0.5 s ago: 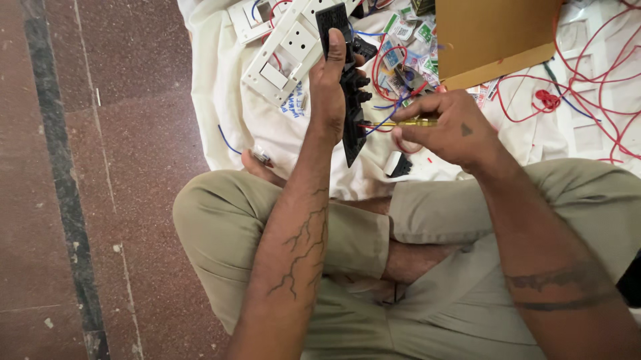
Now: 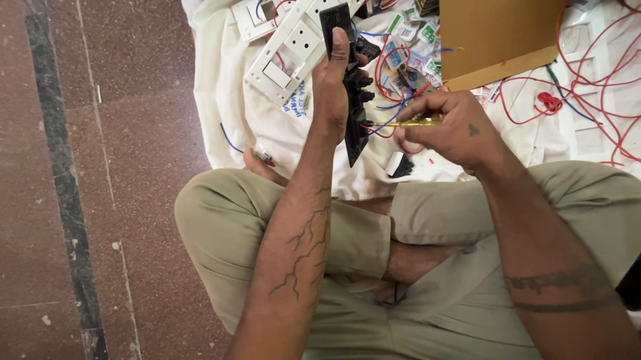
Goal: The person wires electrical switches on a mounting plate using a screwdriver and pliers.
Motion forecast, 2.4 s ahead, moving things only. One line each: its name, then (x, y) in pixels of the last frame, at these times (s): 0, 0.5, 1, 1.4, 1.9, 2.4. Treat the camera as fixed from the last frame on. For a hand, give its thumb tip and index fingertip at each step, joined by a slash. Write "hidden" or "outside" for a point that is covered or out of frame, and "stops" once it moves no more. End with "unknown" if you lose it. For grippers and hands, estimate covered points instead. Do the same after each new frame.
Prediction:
black switch plate with attached blue wire: (352, 85) (351, 85) (349, 86) (339, 78) stops
yellow screwdriver: (411, 123) (409, 124) (395, 135) (383, 141) (424, 87) (402, 121)
left hand: (335, 38)/(361, 59) (334, 38)/(361, 58) (330, 36)/(357, 58) (316, 35)/(342, 54) (308, 26)/(340, 48) (307, 30)/(342, 40)
right hand: (403, 125)/(402, 126) (403, 132)/(400, 129) (400, 143)/(397, 137) (376, 160)/(394, 165) (406, 102)/(414, 81) (393, 126)/(395, 123)

